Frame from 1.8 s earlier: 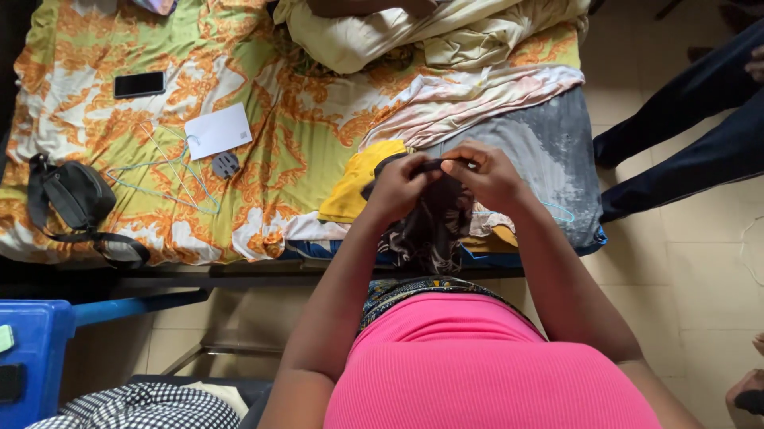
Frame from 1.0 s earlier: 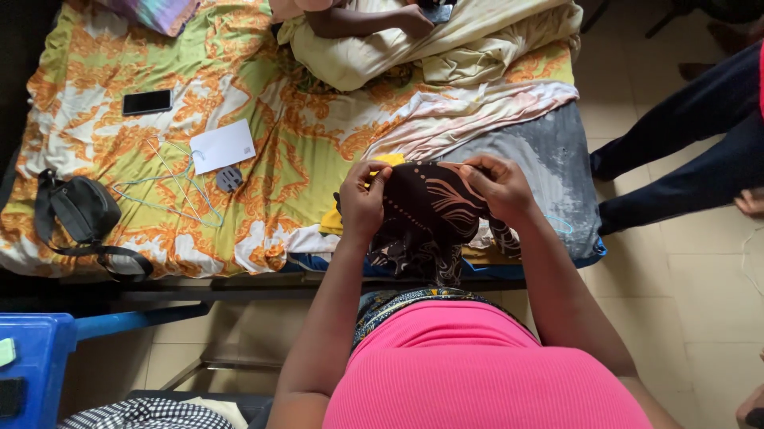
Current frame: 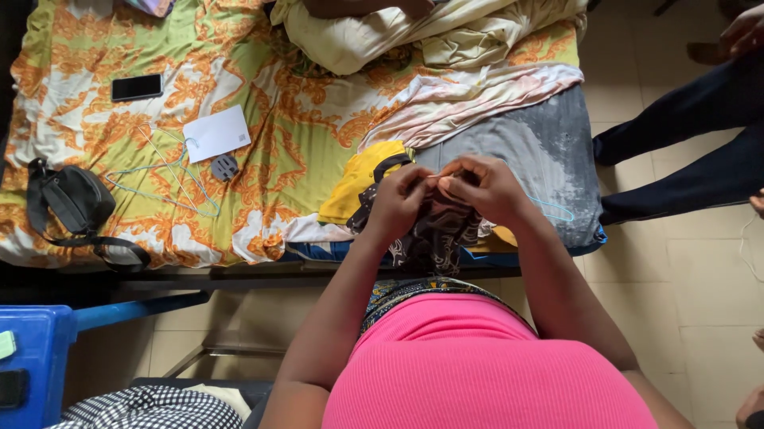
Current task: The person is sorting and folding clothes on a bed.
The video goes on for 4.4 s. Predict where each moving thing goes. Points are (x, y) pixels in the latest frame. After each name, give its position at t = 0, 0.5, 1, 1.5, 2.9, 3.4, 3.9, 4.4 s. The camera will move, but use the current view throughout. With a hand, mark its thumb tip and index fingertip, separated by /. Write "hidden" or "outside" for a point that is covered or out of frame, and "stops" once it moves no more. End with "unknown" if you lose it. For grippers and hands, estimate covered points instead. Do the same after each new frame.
dark patterned shirt: (430, 232) (406, 209) (423, 223) (424, 223) (423, 233) stops
left hand: (432, 186)/(431, 180) (346, 156)/(354, 163) (412, 188)/(398, 170) (421, 175)/(432, 178) (444, 179)/(437, 168) (435, 183)/(434, 177) (437, 186)/(434, 178) (435, 187)/(432, 183)
right hand: (445, 184)/(440, 181) (476, 197)/(477, 191) (460, 174)/(459, 174) (449, 190)/(448, 188) (446, 184)/(447, 177) (446, 189)/(456, 184) (448, 190)/(455, 182) (449, 190)/(449, 180)

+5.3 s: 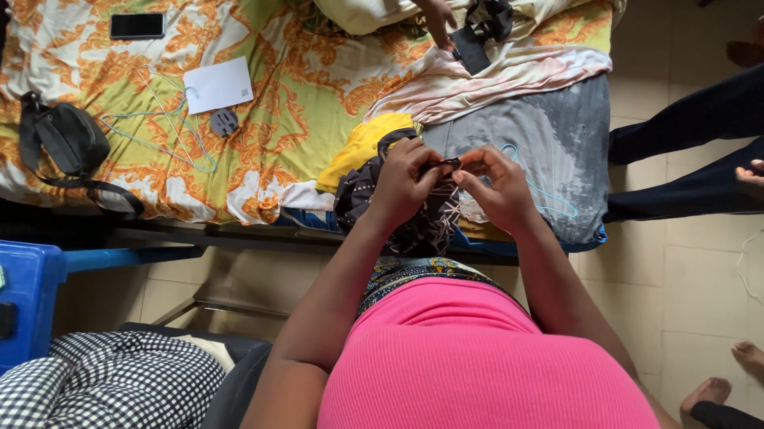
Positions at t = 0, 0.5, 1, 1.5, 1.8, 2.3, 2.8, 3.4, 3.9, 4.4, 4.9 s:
dark patterned shirt: (420, 217) (415, 220) (409, 217) (404, 198) (430, 179) (374, 202) (428, 196) (405, 227) (414, 212) (413, 230) (442, 196)
left hand: (441, 172)/(437, 167) (441, 174)/(441, 166) (409, 175)/(405, 155) (421, 179)/(402, 145) (402, 198)/(390, 182) (422, 192)/(433, 170) (406, 205)/(388, 177) (418, 166)/(432, 170) (410, 169)/(416, 170) (424, 188)/(422, 185) (375, 175)/(384, 164)
right hand: (458, 176)/(461, 166) (466, 172)/(467, 165) (523, 143)/(525, 135) (448, 167)/(442, 154) (501, 131)/(496, 110) (437, 200)/(432, 156) (463, 156)/(455, 143) (415, 202)/(413, 157) (452, 168)/(442, 168) (423, 210)/(411, 199) (500, 171)/(496, 160)

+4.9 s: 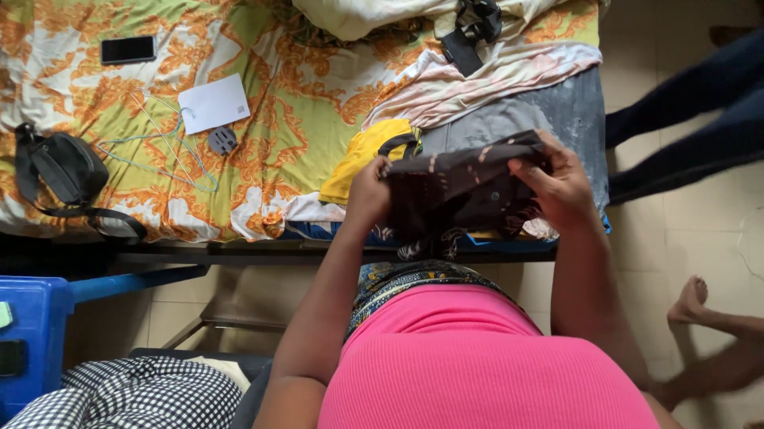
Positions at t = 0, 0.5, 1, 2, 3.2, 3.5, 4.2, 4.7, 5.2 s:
dark patterned shirt: (454, 193) (490, 192) (499, 208) (517, 205) (523, 160) (533, 153) (478, 202) (489, 204) (460, 201)
left hand: (384, 177)/(392, 166) (460, 177)/(467, 148) (466, 220)/(480, 211) (480, 240)/(498, 206) (494, 157)/(492, 155) (497, 177)/(500, 160) (492, 224)/(495, 205) (443, 190)/(451, 184) (458, 231)/(460, 223)
right hand: (513, 164)/(508, 154) (492, 201)/(490, 190) (529, 200)/(525, 188) (529, 205)/(530, 185) (588, 152)/(605, 133) (589, 159)/(604, 130) (502, 220)/(496, 211) (532, 191)/(530, 187) (490, 221)/(484, 212)

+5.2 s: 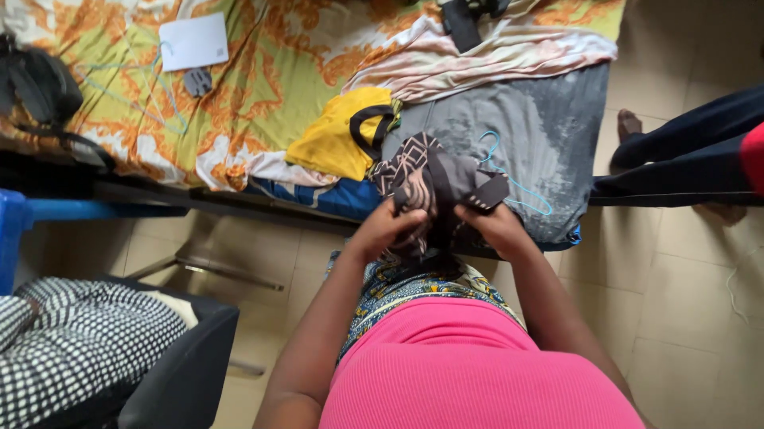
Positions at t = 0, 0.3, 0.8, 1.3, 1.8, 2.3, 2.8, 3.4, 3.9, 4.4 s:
dark patterned shirt: (432, 185) (415, 192) (423, 173) (429, 121) (428, 98) (418, 117) (418, 123) (413, 119) (413, 119) (411, 130)
light blue wire hanger: (507, 182) (507, 182) (507, 182) (507, 182) (507, 182) (505, 96) (536, 115) (485, 103) (443, 117) (446, 125)
left hand: (422, 216)/(428, 207) (414, 235)/(417, 216) (393, 214)/(396, 209) (375, 95)/(367, 88) (444, 154)/(442, 147) (476, 173)/(479, 164) (471, 186)/(473, 178) (461, 157)/(459, 160) (439, 160)/(434, 168) (420, 165)/(423, 176)
right hand: (460, 211)/(457, 200) (424, 234)/(422, 224) (417, 224)/(417, 219) (476, 121)/(479, 118) (459, 144)/(465, 142) (487, 163)/(498, 150) (534, 167)/(535, 168) (499, 168)/(497, 169) (444, 180)/(447, 168) (436, 186)/(435, 180)

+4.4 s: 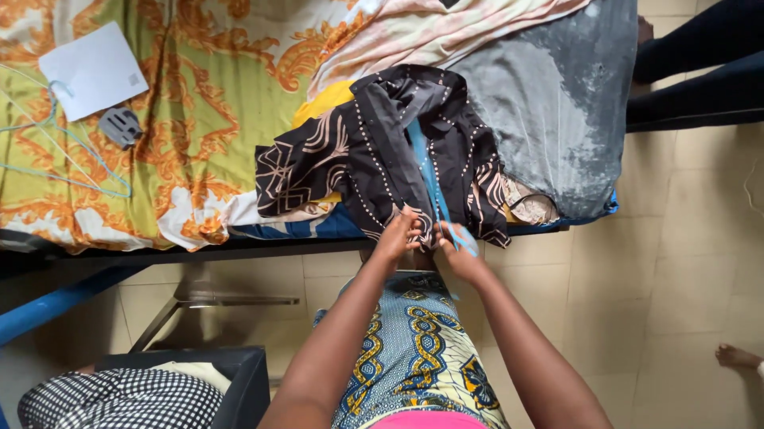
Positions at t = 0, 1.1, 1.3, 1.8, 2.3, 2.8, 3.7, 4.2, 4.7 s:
dark patterned shirt: (388, 161) (386, 172) (383, 173) (389, 173) (387, 175) (380, 180) (401, 233) (413, 312) (442, 378)
light blue wire hanger: (442, 214) (497, 197) (479, 199) (455, 205) (448, 213) (448, 205) (450, 258) (460, 323) (518, 400)
left hand: (412, 212)/(419, 218) (399, 255)/(389, 252) (403, 215)/(395, 209) (392, 182)/(372, 164) (377, 177)/(371, 181) (413, 222)/(415, 214) (414, 292)/(414, 267) (422, 358)/(422, 328) outside/(473, 392)
right hand: (441, 240)/(438, 230) (498, 200)/(507, 185) (481, 204)/(482, 197) (463, 208)/(464, 214) (467, 211)/(462, 212) (439, 182)/(434, 187) (440, 267)/(429, 257) (460, 300)/(448, 277) (530, 339)/(494, 300)

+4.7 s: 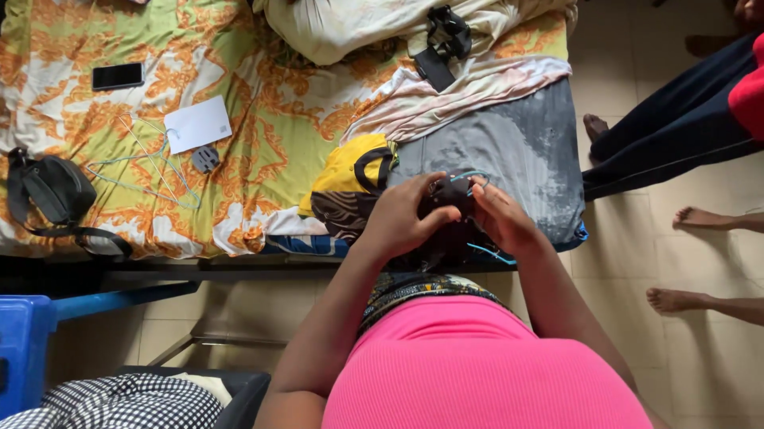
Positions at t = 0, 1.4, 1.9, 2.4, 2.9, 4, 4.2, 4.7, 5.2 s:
dark patterned shirt: (430, 226) (435, 199) (448, 199) (445, 200) (447, 195) (448, 199) (452, 198) (450, 200) (439, 185)
light blue wire hanger: (472, 209) (436, 156) (455, 162) (452, 163) (484, 150) (469, 157) (479, 154) (469, 149) (458, 123)
left hand: (451, 203)/(442, 173) (422, 168)/(414, 165) (444, 175)/(440, 171) (443, 175)/(435, 166) (417, 173)/(410, 164) (428, 161)/(413, 153) (434, 159)/(422, 152) (430, 163)/(423, 160) (420, 138)/(407, 125)
right hand: (478, 188)/(458, 181) (524, 155)/(534, 155) (480, 161)/(485, 155) (464, 174)/(466, 161) (512, 159)/(514, 149) (494, 167)/(497, 159) (503, 167)/(507, 160) (518, 158)/(522, 149) (506, 166)/(510, 160)

